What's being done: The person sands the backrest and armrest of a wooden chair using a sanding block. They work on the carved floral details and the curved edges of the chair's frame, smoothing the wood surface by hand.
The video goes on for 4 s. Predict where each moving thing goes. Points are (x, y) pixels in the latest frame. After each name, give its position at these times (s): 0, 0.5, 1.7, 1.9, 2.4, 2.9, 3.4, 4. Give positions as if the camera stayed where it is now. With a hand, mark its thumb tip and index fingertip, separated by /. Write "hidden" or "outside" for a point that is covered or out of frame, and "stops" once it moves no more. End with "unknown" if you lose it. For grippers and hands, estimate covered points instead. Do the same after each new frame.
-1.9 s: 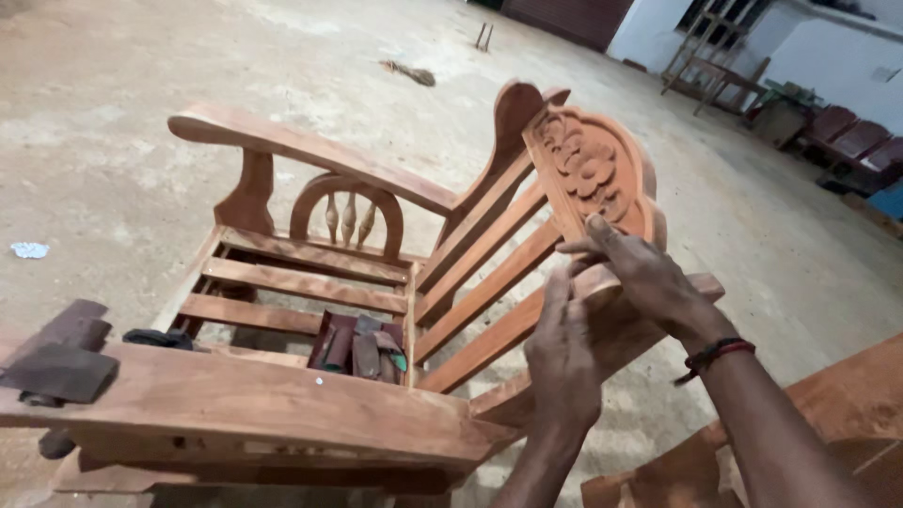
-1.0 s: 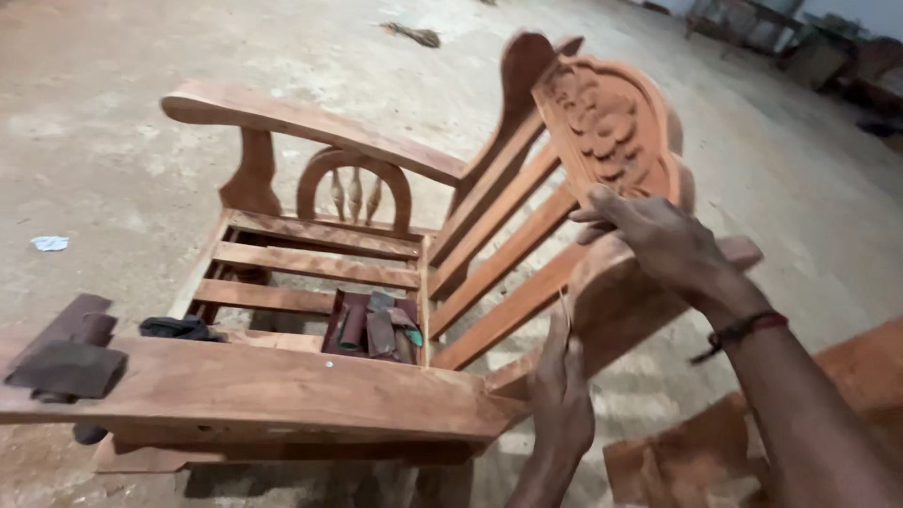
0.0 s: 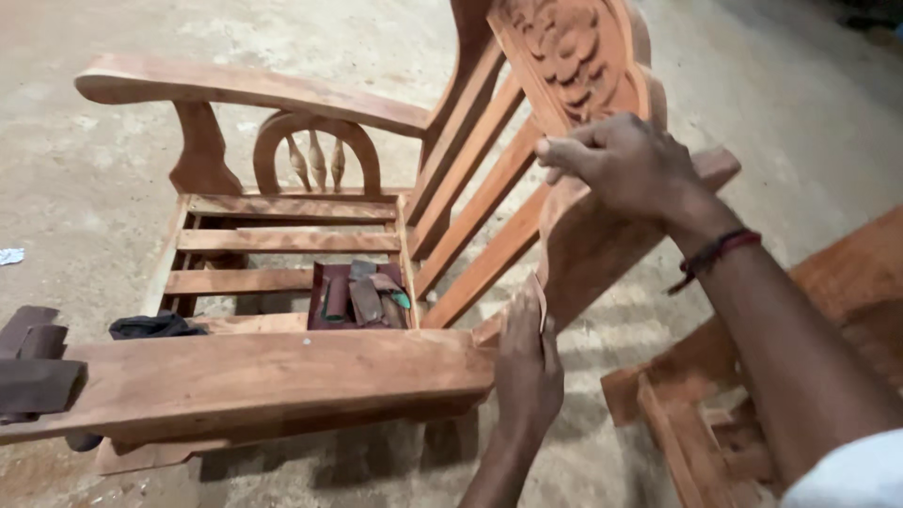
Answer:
small folded piece of brown sandpaper: (539, 296) hidden (514, 294) (479, 321) (499, 307) (522, 292) (483, 318) (542, 280)
left hand: (547, 320)/(533, 277) (528, 351)/(516, 289) (521, 355)/(514, 296) (486, 364)/(484, 309) (516, 322)/(507, 291) (539, 354)/(527, 297) (494, 362)/(487, 306) (558, 341)/(541, 285)
right hand: (550, 148)/(569, 186) (541, 145)/(562, 180) (572, 163)/(592, 175) (580, 150)/(590, 155) (572, 166)/(582, 169) (578, 167)/(591, 176) (592, 164)/(601, 170) (595, 169)/(601, 174)

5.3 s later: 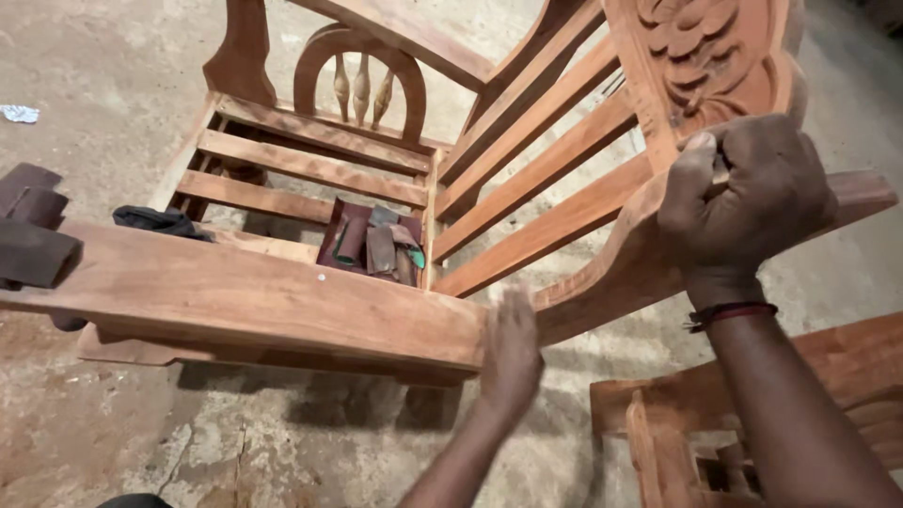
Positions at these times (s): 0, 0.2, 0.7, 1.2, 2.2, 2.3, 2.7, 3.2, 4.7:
small folded piece of brown sandpaper: (515, 296) (508, 314) (509, 326) (507, 315) (511, 294) (523, 311) (529, 299) (538, 302) (547, 281)
left hand: (519, 335)/(519, 284) (507, 360)/(509, 304) (509, 384)/(508, 321) (506, 375)/(511, 312) (513, 349)/(519, 294) (522, 361)/(528, 302) (529, 342)/(535, 286) (536, 349)/(542, 290) (547, 346)/(553, 286)

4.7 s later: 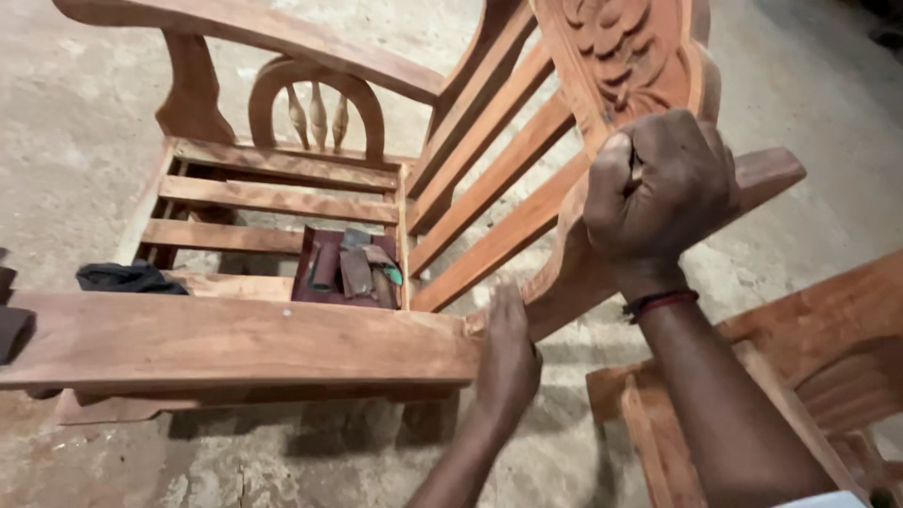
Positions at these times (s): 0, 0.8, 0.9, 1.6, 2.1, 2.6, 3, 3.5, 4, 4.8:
small folded piece of brown sandpaper: (506, 289) (521, 273) (529, 298) (529, 269) (536, 268) (541, 270) (540, 260) (546, 246) (545, 237) (549, 213)
left hand: (514, 353)/(512, 293) (534, 350)/(526, 281) (537, 354)/(534, 287) (539, 336)/(530, 271) (543, 325)/(536, 266) (554, 323)/(542, 262) (556, 326)/(543, 268) (564, 316)/(541, 254) (556, 306)/(539, 236) (555, 281)/(540, 208)
right hand: (623, 153)/(627, 169) (618, 154)/(618, 164) (618, 151)/(616, 163) (615, 156)/(618, 168) (615, 155)/(614, 169) (615, 148)/(617, 164) (615, 151)/(619, 162) (609, 150)/(612, 162) (613, 147)/(610, 164) (643, 140)/(633, 132)

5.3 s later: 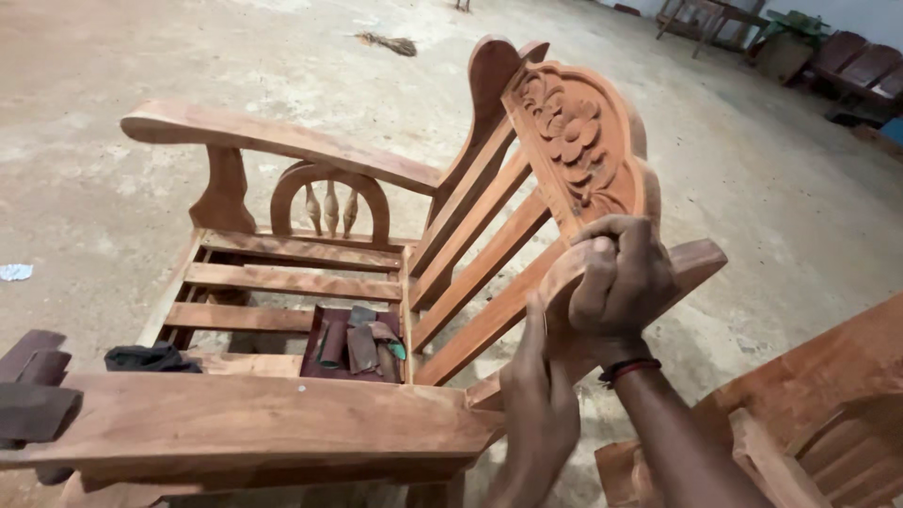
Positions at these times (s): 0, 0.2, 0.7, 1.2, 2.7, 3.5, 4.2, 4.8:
small folded piece of brown sandpaper: (538, 302) (540, 299) (550, 281) (552, 261) (607, 252) (595, 224) (610, 217) (726, 255)
left hand: (548, 348)/(528, 282) (550, 355)/(531, 282) (559, 352)/(547, 271) (590, 328)/(553, 257) (579, 319)/(588, 242) (573, 302)/(599, 237) (581, 220)/(590, 206) (594, 202)/(582, 213)
right hand: (604, 240)/(593, 231) (606, 234)/(597, 226) (618, 232)/(616, 214) (597, 239)/(588, 216) (651, 241)/(647, 254) (651, 236)/(648, 243) (638, 230)/(638, 233) (692, 253)/(707, 248)

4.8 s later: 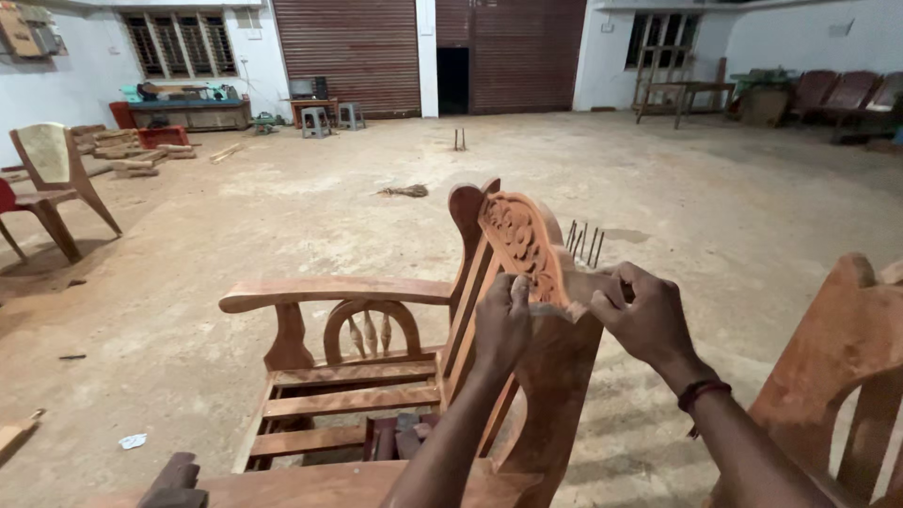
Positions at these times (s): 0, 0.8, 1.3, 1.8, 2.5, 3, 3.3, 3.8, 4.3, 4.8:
small folded piece of brown sandpaper: (624, 289) (548, 305) (540, 296) (544, 303) (540, 293) (546, 313) (544, 306) (544, 294) (542, 306) (542, 292)
left hand: (521, 278)/(523, 286) (522, 289)/(532, 292) (520, 293)/(530, 298) (518, 293)/(527, 297) (521, 298)/(531, 303) (515, 296)/(525, 296) (520, 293)/(527, 296) (521, 294)/(530, 294) (519, 290)/(526, 292) (523, 294)/(532, 298)
right hand: (601, 293)/(611, 288) (566, 340)/(548, 291) (555, 318)/(539, 285) (559, 329)/(547, 292) (564, 317)/(547, 290) (569, 341)/(551, 306) (563, 337)/(543, 292) (563, 319)/(552, 292) (559, 336)/(540, 290) (563, 320)/(549, 292)

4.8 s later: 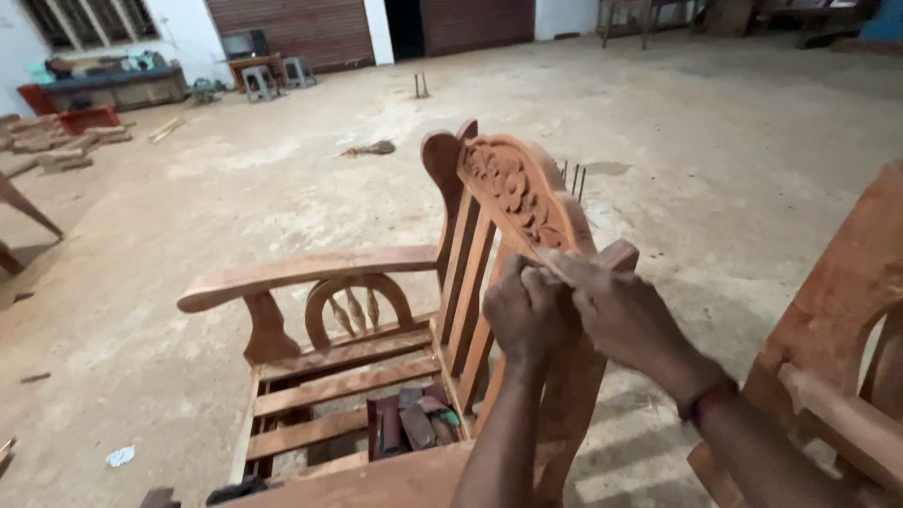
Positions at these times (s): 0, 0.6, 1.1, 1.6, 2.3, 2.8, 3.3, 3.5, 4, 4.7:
small folded piece of brown sandpaper: (552, 262) (543, 268) (567, 283) (572, 273) (563, 287) (550, 269) (558, 286) (554, 272) (557, 274) (547, 264)
right hand: (582, 295)/(559, 262) (568, 296)/(542, 255) (596, 322)/(562, 267) (581, 285)/(588, 272) (594, 321)/(558, 265) (575, 295)/(554, 262) (592, 329)/(557, 273) (576, 299)/(553, 263) (582, 305)/(555, 264) (572, 291)/(554, 258)

